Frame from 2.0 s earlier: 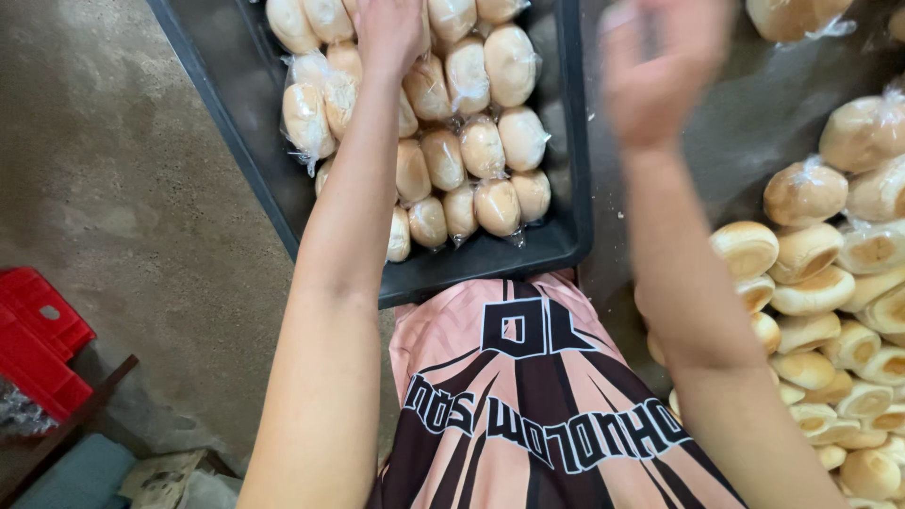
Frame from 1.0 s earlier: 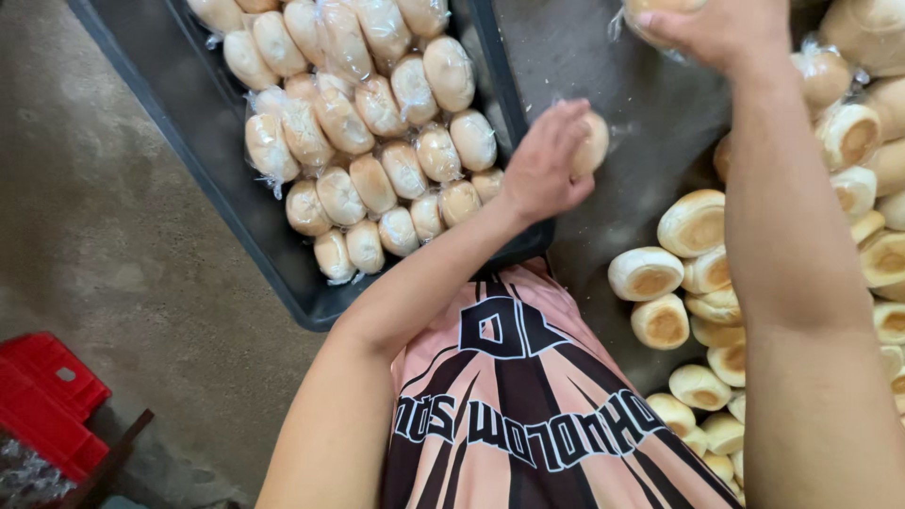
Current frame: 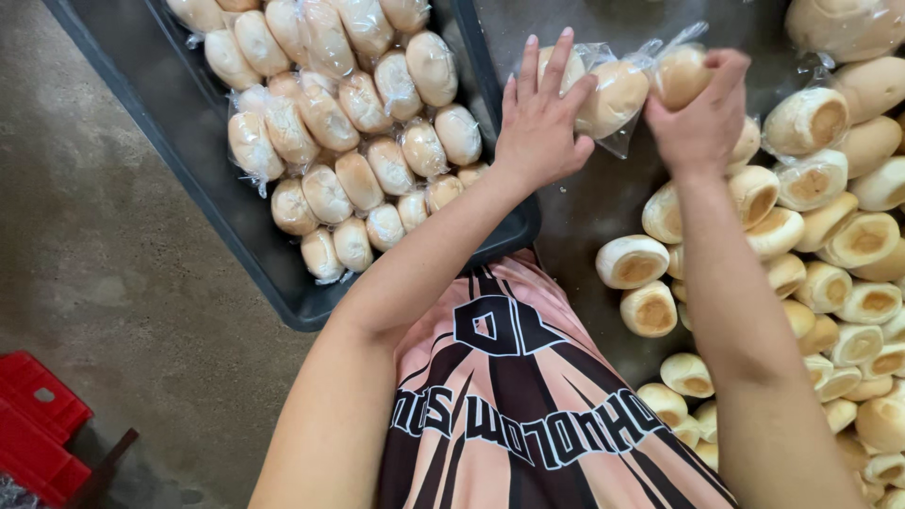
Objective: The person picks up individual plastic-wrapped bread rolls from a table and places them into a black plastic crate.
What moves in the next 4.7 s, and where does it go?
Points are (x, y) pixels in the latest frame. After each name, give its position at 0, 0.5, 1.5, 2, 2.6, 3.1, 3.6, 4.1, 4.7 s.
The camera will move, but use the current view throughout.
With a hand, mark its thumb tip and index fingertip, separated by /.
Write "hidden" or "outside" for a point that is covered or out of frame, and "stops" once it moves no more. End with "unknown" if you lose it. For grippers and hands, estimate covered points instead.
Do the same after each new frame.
plastic-wrapped bread roll: (563, 71) (552, 62) (311, 102) (223, 116) stops
plastic-wrapped bread roll: (615, 96) (595, 84) (238, 83) (263, 102) stops
plastic-wrapped bread roll: (682, 76) (640, 92) (270, 71) (308, 89) stops
plastic-wrapped bread roll: hidden hidden hidden (557, 6) (505, 29) (631, 157) (613, 140) (570, 123) (571, 112)
plastic-wrapped bread roll: hidden hidden hidden hidden hidden (716, 179) (609, 153) (603, 150) (619, 150)
plastic-wrapped bread roll: hidden hidden hidden hidden hidden (668, 64) (668, 64) (673, 92) (678, 118)
left hand: (581, 138)/(592, 79) (555, 97)/(586, 41) (222, 111)/(205, 62) (275, 142)/(208, 90) (418, 173)/(385, 126) (618, 188)/(631, 142) (627, 167)/(621, 107) (615, 196)/(626, 134) (624, 196)/(620, 136)
right hand: (651, 103)/(708, 68) (613, 111)/(665, 59) (259, 87)/(249, 46) unknown

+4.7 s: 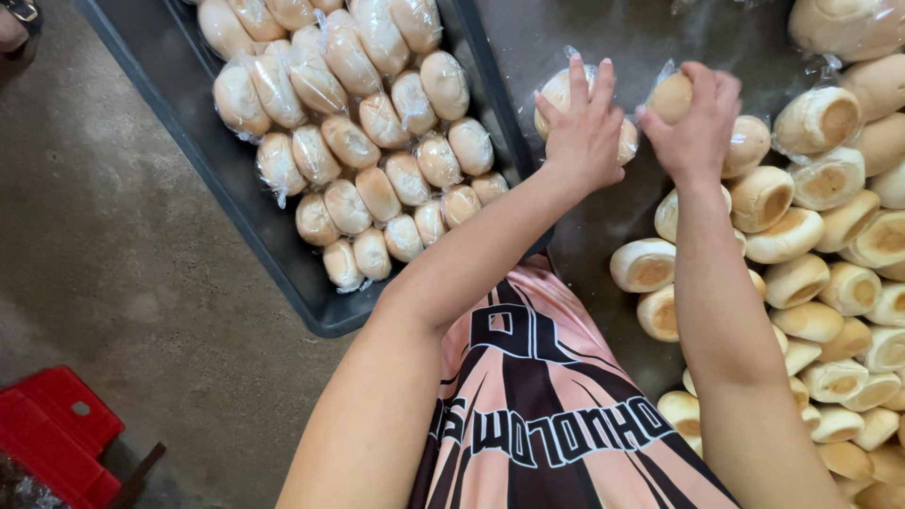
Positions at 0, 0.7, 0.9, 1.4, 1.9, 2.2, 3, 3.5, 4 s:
plastic-wrapped bread roll: (560, 96) outside outside (241, 30) (316, 23) stops
plastic-wrapped bread roll: (618, 139) outside outside (278, 10) (347, 2) (347, 2) (347, 2) (347, 2) hidden
plastic-wrapped bread roll: (672, 99) outside outside outside outside outside outside hidden hidden
plastic-wrapped bread roll: hidden outside outside outside outside (551, 63) (547, 119) (542, 108) (551, 112)
plastic-wrapped bread roll: hidden outside outside outside outside outside (591, 140) (594, 134) (602, 140)
plastic-wrapped bread roll: (744, 144) (744, 144) (744, 144) (744, 144) (744, 144) (744, 144) (744, 144) (718, 172) (651, 154)
left hand: (614, 176)/(607, 115) outside outside (318, 33)/outside (388, 74)/(330, 19) (541, 167)/(541, 103) (586, 126)/(578, 89) (611, 167)/(604, 113) (617, 157)/(603, 109)
right hand: (653, 113)/(699, 71) outside outside outside outside (544, 81)/(573, 15) (592, 167)/(618, 147) (727, 170)/(761, 177) (636, 165)/(685, 137)

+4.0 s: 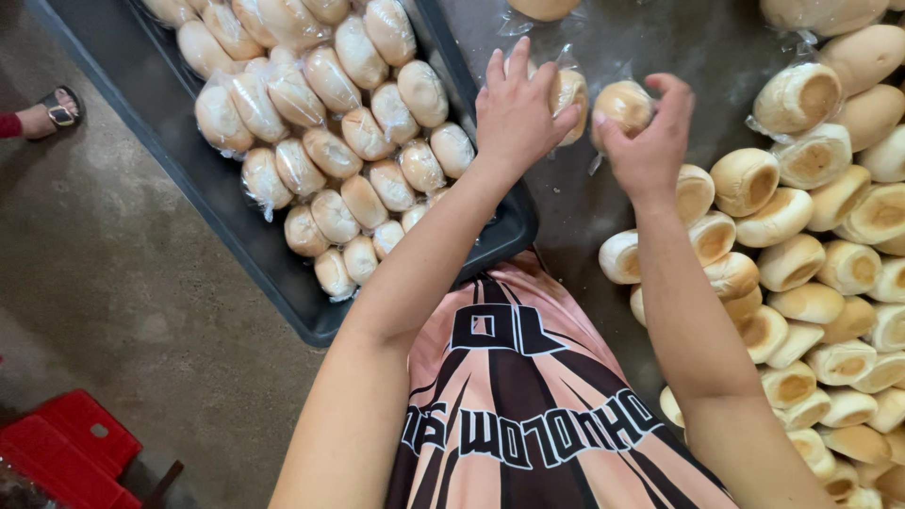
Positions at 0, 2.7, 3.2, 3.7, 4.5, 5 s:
plastic-wrapped bread roll: hidden (553, 1) (604, 151) (584, 162) (537, 134) (547, 127)
plastic-wrapped bread roll: hidden hidden hidden (619, 127) (623, 136) (576, 137)
left hand: (575, 115)/(554, 68) outside (597, 181)/(604, 113) (586, 192)/(567, 128) (541, 150)/(522, 80) (544, 169)/(561, 101)

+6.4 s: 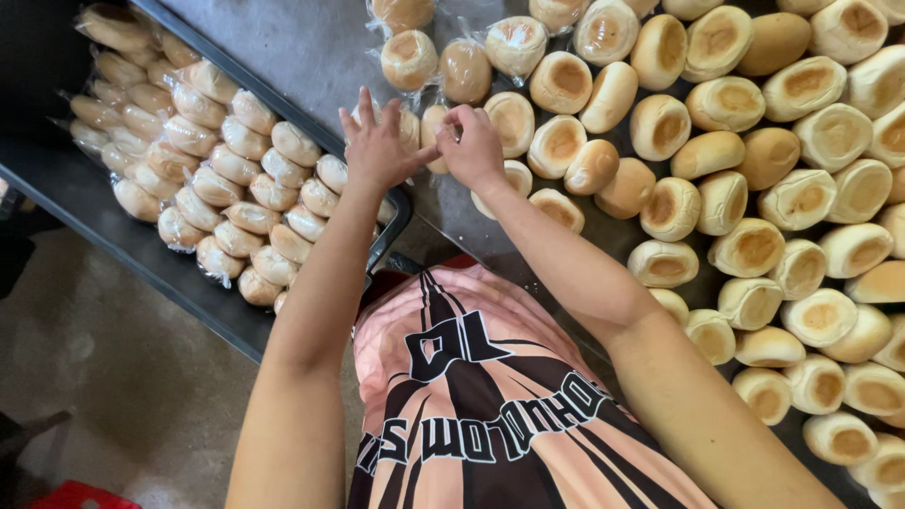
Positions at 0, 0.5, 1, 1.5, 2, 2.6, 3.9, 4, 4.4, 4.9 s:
plastic-wrapped bread roll: (376, 124) (378, 121) (371, 112) (367, 113) (360, 113) (362, 103) hidden hidden hidden hidden
plastic-wrapped bread roll: (437, 137) (443, 135) (443, 135) (439, 123) (430, 105) (440, 112) (373, 229) (371, 229) (373, 230) (374, 237)
plastic-wrapped bread roll: (406, 131) (411, 131) (409, 132) (405, 124) (398, 122) (403, 114) (365, 255) (366, 255) (364, 257) (360, 261)
plastic-wrapped bread roll: (464, 71) (459, 64) (464, 56) (465, 79) (455, 85) hidden hidden hidden hidden (401, 223)
plastic-wrapped bread roll: (409, 59) (409, 59) (409, 59) (409, 59) (409, 59) (409, 59) (409, 59) (409, 59) (409, 59) (399, 79)
left hand: (442, 150)/(396, 96) (441, 149)/(401, 107) (439, 147)/(399, 109) (423, 123)/(379, 97) (413, 151)/(381, 102) (415, 141)/(385, 102) (360, 264)/(337, 240) (362, 264)/(339, 240) (361, 268)/(329, 231) (422, 102)/(382, 83)
right hand: (439, 127)/(451, 119) (450, 74)/(479, 38) (459, 66)/(479, 12) (457, 159)/(449, 83) (438, 126)/(447, 61) (431, 135)/(441, 76) (361, 247)/(359, 213) (356, 247)/(357, 213) (366, 234)/(361, 202) unknown

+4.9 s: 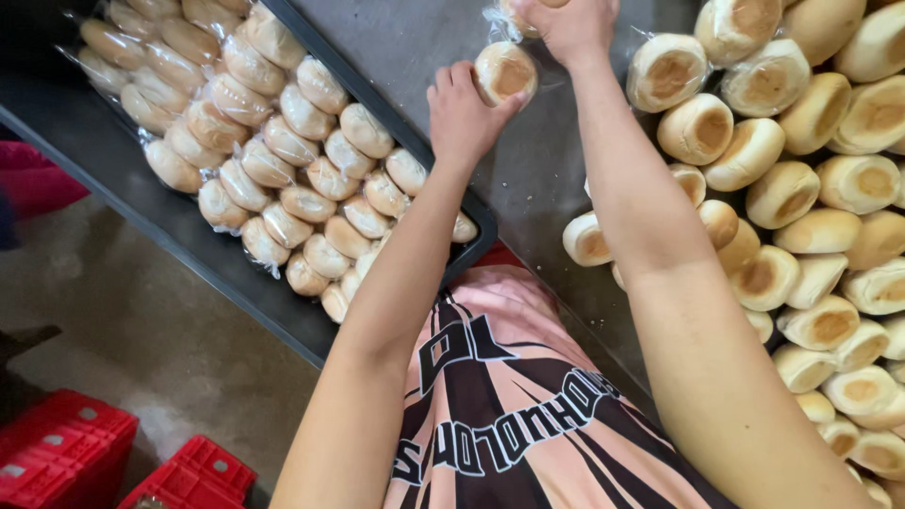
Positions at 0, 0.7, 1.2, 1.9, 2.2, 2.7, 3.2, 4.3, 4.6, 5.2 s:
plastic-wrapped bread roll: (505, 73) (311, 162) (248, 322) (307, 343) (316, 336) stops
plastic-wrapped bread roll: hidden (442, 138) (318, 320) (335, 320) (346, 315) stops
plastic-wrapped bread roll: hidden hidden (489, 204) (489, 204) (511, 185) (516, 181) (572, 90) stops
plastic-wrapped bread roll: hidden hidden (421, 116) (421, 116) (421, 116) (421, 116) (427, 109) (399, 186) (399, 163) (250, 194)
plastic-wrapped bread roll: hidden hidden (485, 116) (485, 116) (485, 116) (485, 116) (512, 121) (445, 154) (446, 145) (280, 157)
plastic-wrapped bread roll: hidden hidden hidden hidden hidden hidden (461, 118) (472, 125) (486, 130) (300, 129)
left hand: (516, 99)/(469, 65) (297, 175)/(279, 143) (260, 321)/(229, 302) (285, 288)/(283, 286) (340, 269)/(324, 248) (382, 233)/(354, 195) (440, 147)/(414, 89) (381, 203)/(380, 162) (382, 167)/(387, 146) (214, 211)/(235, 174)

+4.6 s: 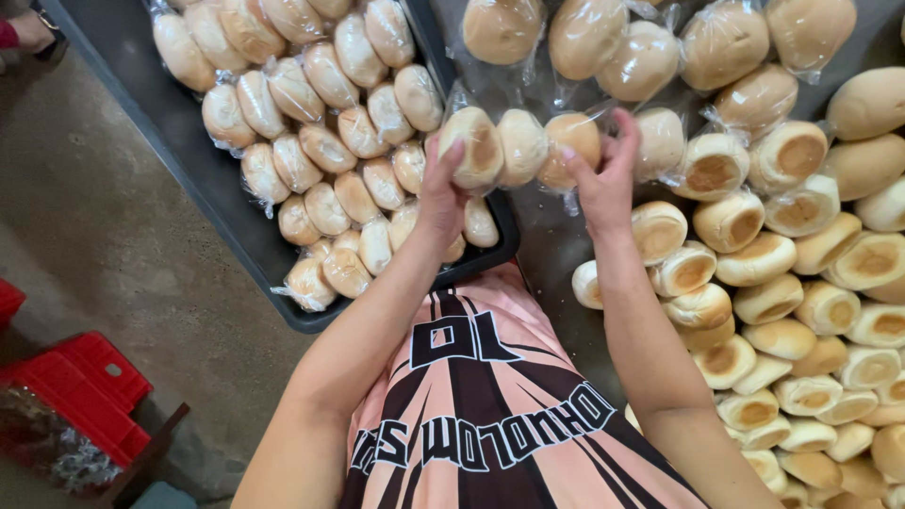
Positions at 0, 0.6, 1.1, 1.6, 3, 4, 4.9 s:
plastic-wrapped bread roll: (471, 147) (303, 121) outside outside outside stops
plastic-wrapped bread roll: (519, 147) (362, 101) outside outside outside stops
plastic-wrapped bread roll: (568, 150) (412, 85) outside outside outside stops
plastic-wrapped bread roll: (502, 27) (502, 27) (502, 27) (502, 27) (503, 61) (508, 67) (479, 62)
plastic-wrapped bread roll: hidden hidden hidden hidden (556, 141) (538, 109) (563, 116)
left hand: (459, 146)/(462, 125) (261, 122)/(288, 89) outside outside (510, 91)/(505, 10) (535, 150)/(544, 68) (470, 67)/(469, 31)
right hand: (564, 154)/(601, 117) (418, 93)/(415, 31) outside outside (529, 154)/(588, 113) (546, 117)/(560, 97) (598, 114)/(580, 80)

